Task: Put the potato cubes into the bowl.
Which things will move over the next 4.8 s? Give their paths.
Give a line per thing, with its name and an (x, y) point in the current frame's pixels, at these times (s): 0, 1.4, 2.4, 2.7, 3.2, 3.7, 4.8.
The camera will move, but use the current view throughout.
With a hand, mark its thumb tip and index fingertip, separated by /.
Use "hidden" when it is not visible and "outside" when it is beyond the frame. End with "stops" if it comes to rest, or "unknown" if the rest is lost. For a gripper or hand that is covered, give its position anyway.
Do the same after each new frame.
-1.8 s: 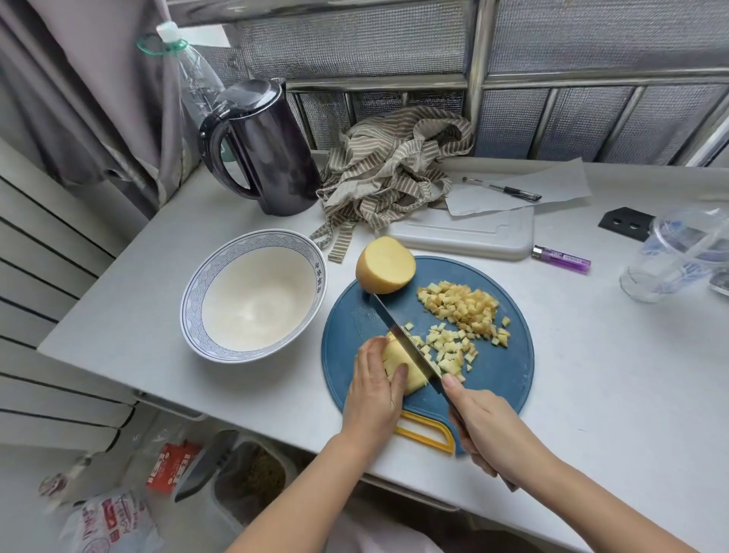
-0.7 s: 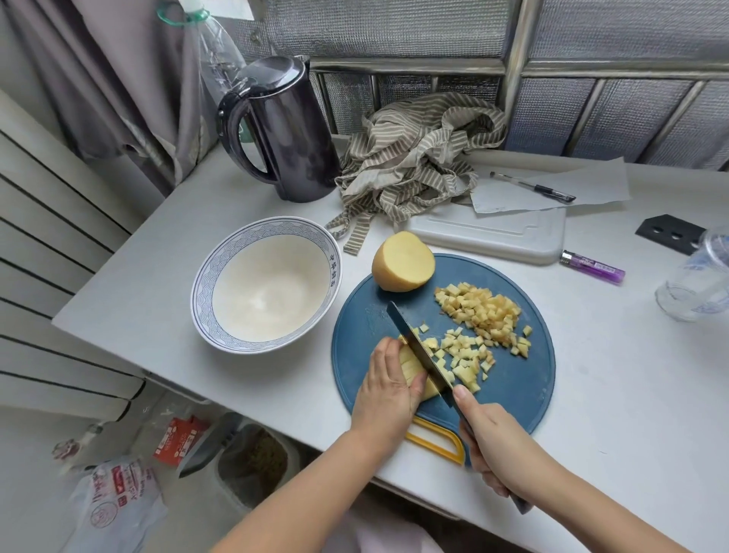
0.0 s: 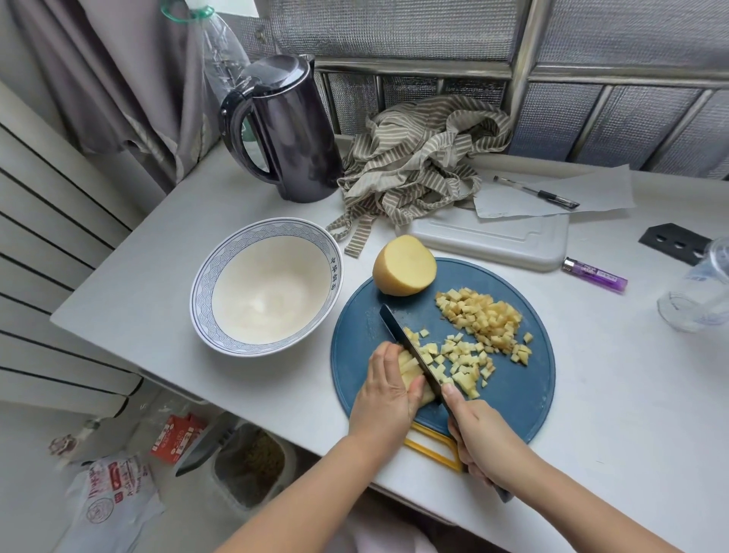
black kitchen knife: (441, 397) (449, 409) (453, 408) (454, 408) (455, 411) (449, 414) (445, 413)
left hand: (422, 373)/(399, 346) (434, 400)/(392, 345) (435, 411)/(393, 344) (451, 415)/(395, 347) (439, 402)/(395, 346) (431, 394)/(401, 348) (425, 395)/(401, 347)
right hand: (446, 380)/(461, 432) (452, 394)/(470, 457) (454, 387)/(479, 452) (455, 388)/(477, 448) (455, 391)/(479, 451) (453, 396)/(470, 456) (445, 394)/(464, 454)

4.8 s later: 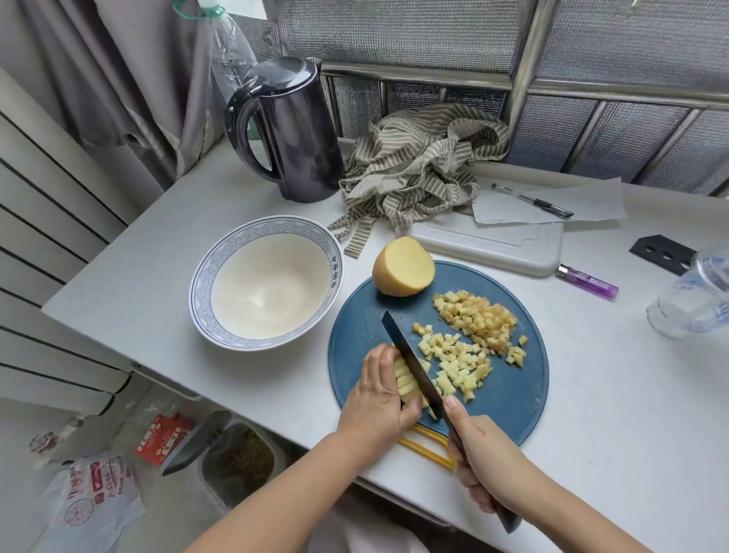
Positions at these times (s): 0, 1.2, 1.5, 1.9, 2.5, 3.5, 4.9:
black kitchen knife: (442, 410) (427, 407) (453, 401) (455, 384) (489, 365) (545, 362) (435, 416)
left hand: (422, 394)/(399, 346) (418, 407)/(399, 349) (420, 406)/(397, 348) (421, 399)/(395, 339) (487, 399)/(505, 359) (424, 334)/(410, 296) (412, 398)/(379, 353)
right hand: (443, 392)/(460, 451) (438, 391)/(446, 451) (461, 388)/(474, 443) (458, 373)/(473, 425) (482, 372)/(514, 386) (572, 380)/(619, 423) (440, 412)/(458, 461)

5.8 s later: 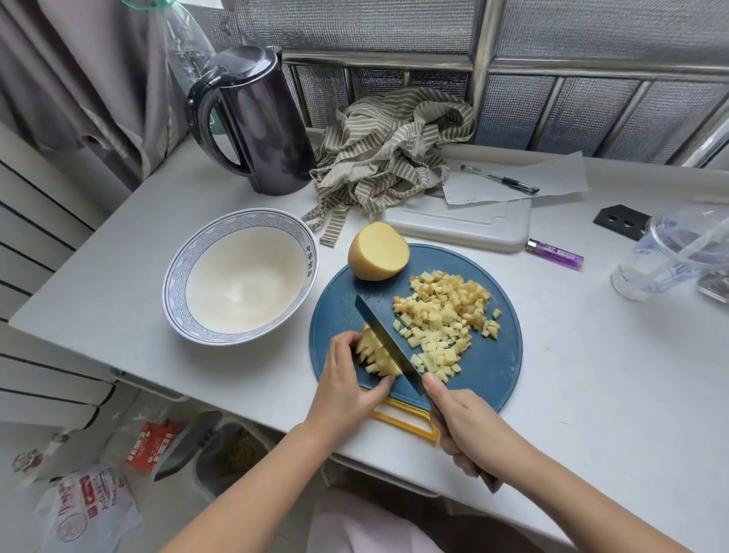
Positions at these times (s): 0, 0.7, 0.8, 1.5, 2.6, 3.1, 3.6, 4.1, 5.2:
black kitchen knife: (421, 389) (409, 393) (408, 393) (402, 396) (403, 394) (401, 395) (400, 395) (400, 387) (392, 373)
right hand: (422, 371)/(442, 426) (414, 387)/(436, 437) (413, 389)/(434, 437) (407, 395)/(427, 442) (408, 395)/(424, 442) (405, 395)/(417, 442) (404, 393)/(420, 442) (404, 383)/(427, 430) (397, 364)/(420, 408)

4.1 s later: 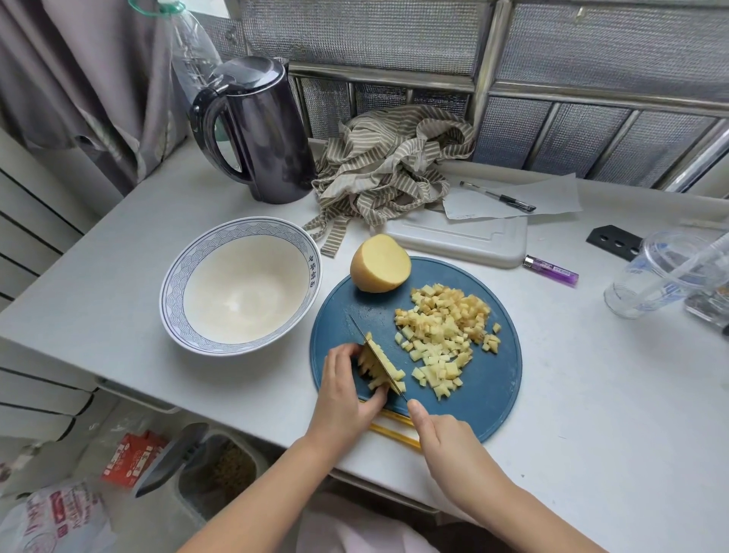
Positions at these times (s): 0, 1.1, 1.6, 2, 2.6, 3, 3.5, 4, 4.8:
black kitchen knife: (406, 400) (396, 386) (403, 391) (436, 383) (475, 342) (510, 338) (501, 336) (487, 339) (456, 370)
left hand: (388, 384)/(363, 348) (392, 385)/(363, 348) (391, 384)/(364, 349) (393, 378)/(358, 325) (474, 341)/(476, 344) (417, 293)/(421, 296) (408, 385)/(396, 367) (408, 379)/(397, 370) (334, 343)/(333, 338)
right hand: (409, 396)/(433, 444) (402, 377)/(425, 422) (407, 376)/(428, 426) (439, 367)/(455, 421) (474, 357)/(519, 368) (518, 345)/(567, 378) (507, 346)/(556, 383) (493, 348)/(525, 391) (462, 375)/(489, 416)

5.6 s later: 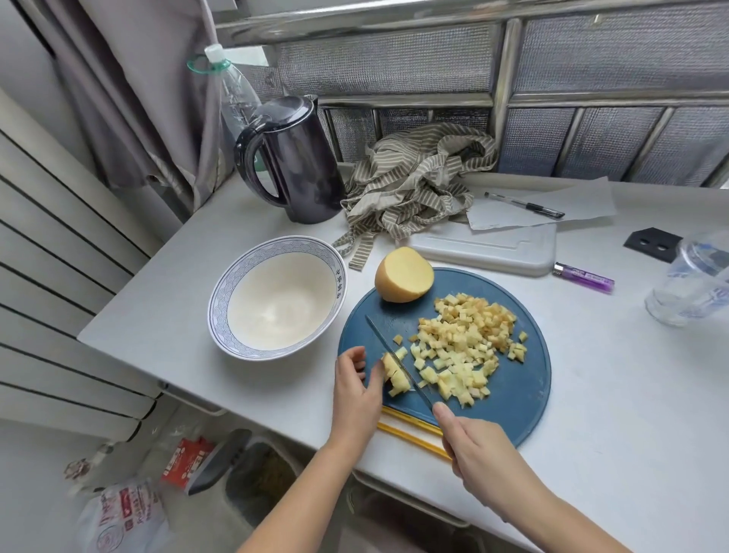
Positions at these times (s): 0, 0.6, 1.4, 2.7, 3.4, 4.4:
black kitchen knife: (427, 400) (420, 408) (416, 408) (409, 405) (409, 388) (437, 352)
left hand: (378, 359)/(367, 349) (384, 366)/(375, 359) (385, 368)/(383, 373) (385, 373)/(384, 372) (388, 362)/(385, 359) (404, 377)/(383, 346)
right hand: (437, 403)/(460, 452) (426, 406)/(447, 458) (421, 401)/(440, 458) (414, 399)/(427, 448) (411, 373)/(421, 427) (438, 334)/(456, 381)

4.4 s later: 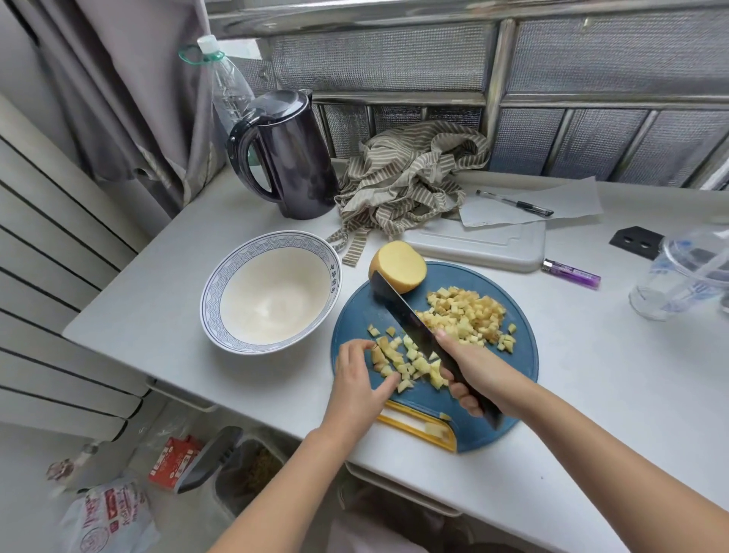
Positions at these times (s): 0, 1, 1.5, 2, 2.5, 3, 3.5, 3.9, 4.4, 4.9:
black kitchen knife: (431, 344) (472, 374) (459, 396) (468, 389) (474, 389) (472, 382) (478, 375) (472, 376) (470, 381) (467, 373)
left hand: (397, 370)/(377, 340) (392, 355)/(383, 362) (405, 391)/(404, 384) (445, 436)/(444, 415) (441, 425)/(440, 409) (441, 423)/(436, 409) (418, 373)/(411, 362) (446, 425)/(430, 415) (443, 428)/(442, 417) (411, 377)/(397, 374)
right hand: (432, 327)/(449, 373) (476, 364)/(503, 417) (465, 390)/(490, 442) (474, 383)/(497, 436) (479, 383)/(504, 437) (477, 375)/(500, 430) (484, 368)/(503, 422) (478, 370)/(497, 423) (476, 374)/(494, 429) (475, 366)/(493, 422)

